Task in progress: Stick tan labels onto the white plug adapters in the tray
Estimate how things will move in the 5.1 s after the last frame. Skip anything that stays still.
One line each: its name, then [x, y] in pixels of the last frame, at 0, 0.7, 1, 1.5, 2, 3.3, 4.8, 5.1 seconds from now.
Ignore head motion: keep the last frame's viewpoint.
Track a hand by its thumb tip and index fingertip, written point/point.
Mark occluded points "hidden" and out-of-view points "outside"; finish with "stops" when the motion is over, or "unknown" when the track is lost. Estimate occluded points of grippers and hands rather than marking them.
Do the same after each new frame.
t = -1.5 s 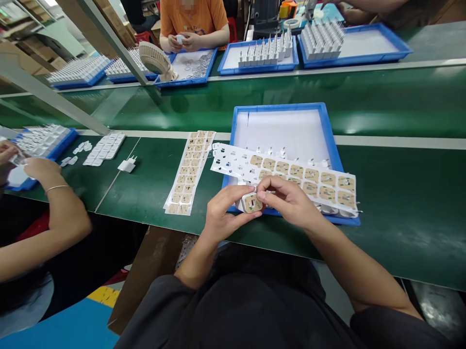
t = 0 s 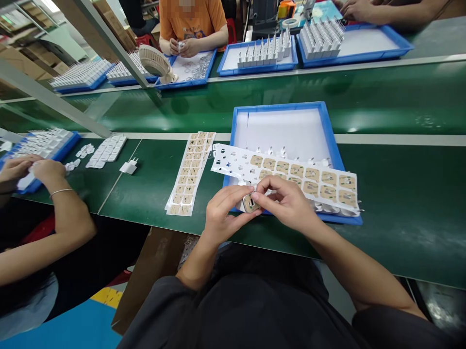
white plug adapter: [246, 203] [256, 196] [252, 200] [254, 204] [254, 205] [241, 210] [156, 191] [123, 179]
tan label: [250, 203] [255, 197] [249, 203] [251, 208] [253, 208] [244, 215] [211, 260] hidden
left hand: [261, 210]/[257, 190] [255, 201]/[256, 188] [258, 202]/[250, 192] [260, 205]/[250, 197] [265, 209]/[253, 196] [254, 209]/[247, 205] [180, 183]/[167, 176] [137, 174]/[129, 169]
right hand: [252, 194]/[258, 198] [243, 204]/[254, 189] [253, 195]/[250, 189] [254, 200]/[252, 195] [257, 195]/[257, 199] [246, 205]/[247, 203] [209, 254]/[208, 257] [197, 268]/[187, 265]

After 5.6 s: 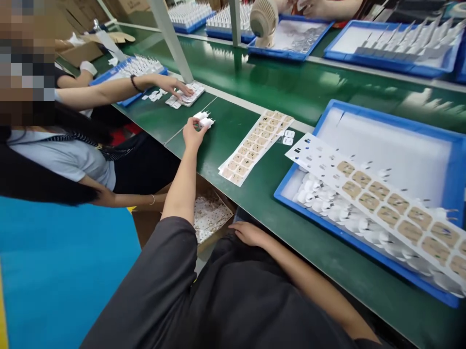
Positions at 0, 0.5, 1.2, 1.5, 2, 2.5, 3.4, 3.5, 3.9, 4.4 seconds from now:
partly used sheet of tan labels: [375, 199] [375, 199] [366, 198] [375, 201] [400, 169] [380, 179] [367, 160] [359, 163] [371, 142] [381, 109]
tan label: hidden hidden hidden hidden hidden hidden [436, 195] [420, 194] [401, 199] [395, 199]
left hand: [208, 126]/[201, 120] [221, 123]/[217, 117] [334, 174]/[338, 161] [349, 172]/[348, 165] [392, 176]/[364, 173] [391, 187]/[355, 189] [389, 116]/[371, 130] [374, 130]/[361, 133] [323, 154]/[327, 145] [309, 167]/[307, 163]
right hand: [236, 230]/[226, 227] [280, 259]/[265, 246] [369, 190]/[369, 174] [390, 184]/[370, 175] [404, 188]/[402, 180] [392, 192]/[386, 191] outside/[458, 211] [449, 207]/[438, 207] [426, 208]/[419, 206] [417, 208]/[411, 207]

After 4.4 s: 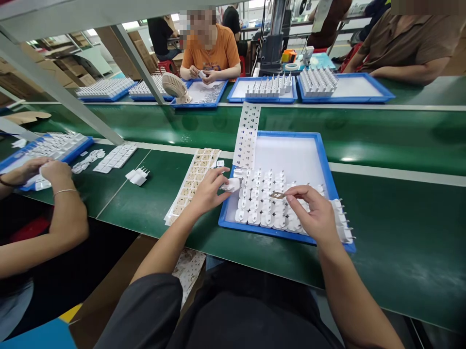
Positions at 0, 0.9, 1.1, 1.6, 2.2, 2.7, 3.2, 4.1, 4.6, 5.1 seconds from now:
tan label: [277, 195] [268, 230] [271, 221] [266, 216] [273, 219] [272, 220] [271, 219] [267, 219] [263, 218] [253, 221]
white plug adapter: [232, 184] [255, 221] [254, 218] [262, 206] [265, 218] [265, 219] [265, 218] [264, 218] [263, 215] [251, 213]
left hand: [231, 190]/[228, 187] [263, 233]/[261, 211] [261, 227]/[254, 203] [269, 216]/[266, 195] [268, 229]/[271, 206] [269, 229]/[273, 205] [268, 229]/[273, 206] [266, 226]/[273, 207] [258, 220]/[260, 206] [255, 220]/[253, 213]
right hand: [288, 197]/[287, 197] [279, 222]/[278, 224] [279, 217]/[279, 217] [274, 211]/[275, 210] [281, 214]/[281, 213] [279, 215]/[279, 215] [279, 214]/[279, 214] [272, 213]/[274, 213] [254, 221]/[263, 209] [256, 212]/[255, 209]

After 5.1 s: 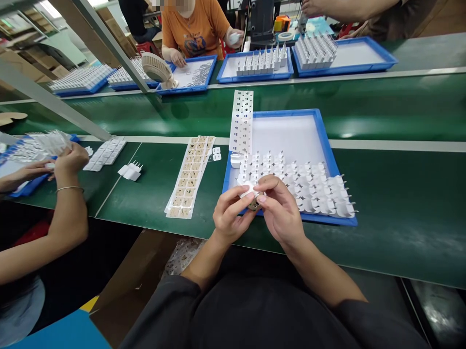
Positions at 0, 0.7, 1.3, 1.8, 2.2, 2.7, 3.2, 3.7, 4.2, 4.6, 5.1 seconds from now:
partly used sheet of tan labels: [242, 122] [242, 122] [242, 122] [242, 122] [242, 122] [241, 122] [239, 91] [335, 184] [314, 196] [314, 195] [309, 195]
tan label: [254, 205] [254, 205] [238, 202] hidden hidden hidden hidden hidden hidden hidden hidden
white plug adapter: [252, 196] [252, 198] [238, 199] [155, 177] [136, 175] [141, 176] stops
tan label: hidden hidden hidden hidden hidden hidden hidden hidden [276, 197] [258, 190] [257, 189]
left hand: [257, 203]/[253, 196] [257, 204]/[252, 195] [244, 205]/[235, 192] [161, 181]/[151, 175] [146, 169]/[134, 178] [235, 146]/[230, 145] [217, 124]/[222, 123] [278, 214]/[275, 215] [256, 198]/[265, 198] [248, 194]/[256, 182] [258, 190]/[257, 173]
right hand: [257, 195]/[255, 192] [257, 196]/[256, 194] [245, 201]/[239, 202] [199, 269]/[189, 264] [214, 256]/[205, 252] [252, 253]/[247, 247] [297, 281]/[278, 275] [332, 205]/[355, 180] [343, 225]/[328, 217] [273, 198]/[264, 192] [263, 192]/[256, 187]

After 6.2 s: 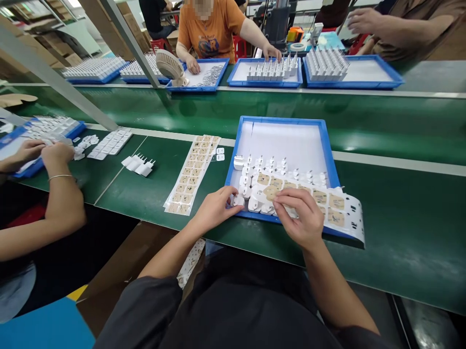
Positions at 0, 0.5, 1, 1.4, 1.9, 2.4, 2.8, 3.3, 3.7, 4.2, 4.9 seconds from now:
tan label: [272, 193] [246, 230] [254, 211] [252, 210] [251, 210] [250, 211] [249, 210] [255, 208] [251, 208] [251, 213] [251, 212]
white plug adapter: [237, 201] [239, 207] [247, 210] [246, 210] [245, 210] [246, 211] [247, 209] [254, 205] [251, 205] [252, 208] [255, 208]
left hand: [241, 206]/[236, 197] [229, 209]/[238, 197] [248, 221]/[249, 199] [249, 221]/[251, 198] [249, 221]/[252, 198] [250, 220]/[253, 199] [250, 219]/[252, 199] [252, 217]/[252, 198] [253, 218]/[249, 203] stops
right hand: [277, 201]/[273, 202] [253, 220]/[251, 223] [260, 204]/[261, 200] [258, 203]/[259, 197] [258, 203]/[259, 198] [255, 205]/[258, 196] [253, 204]/[256, 195] [244, 211]/[250, 199] [255, 202]/[250, 197] [256, 204]/[252, 201] [251, 205]/[251, 202]

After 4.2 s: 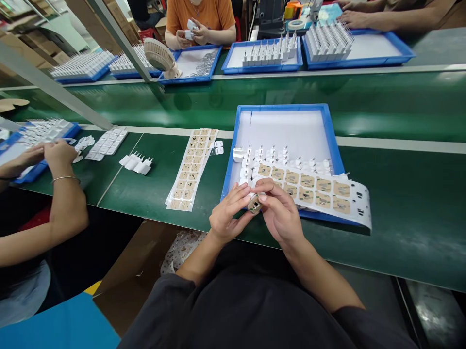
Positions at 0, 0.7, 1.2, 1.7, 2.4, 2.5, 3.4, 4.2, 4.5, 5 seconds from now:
tan label: [254, 206] [254, 205] [251, 203] [237, 232] hidden hidden hidden hidden hidden hidden
white plug adapter: [254, 202] [257, 201] [251, 201] [219, 186] [149, 168] stops
white plug adapter: [238, 154] [238, 154] [238, 154] [238, 154] [238, 154] [238, 154] [230, 148] [242, 162] [243, 160] [245, 158]
left hand: [256, 212]/[251, 199] [258, 211]/[252, 197] [254, 214]/[245, 196] [230, 194]/[219, 178] [157, 173]/[154, 164] [156, 175]/[152, 167] [232, 154]/[230, 145] [258, 162]/[253, 167] stops
right hand: [258, 197]/[253, 194] [253, 198]/[253, 194] [259, 199]/[250, 191] [241, 223]/[238, 226] [210, 254]/[200, 251] [217, 251]/[207, 248] [280, 185]/[271, 179] [265, 162]/[261, 162] [264, 165]/[260, 164] [266, 175]/[264, 178]

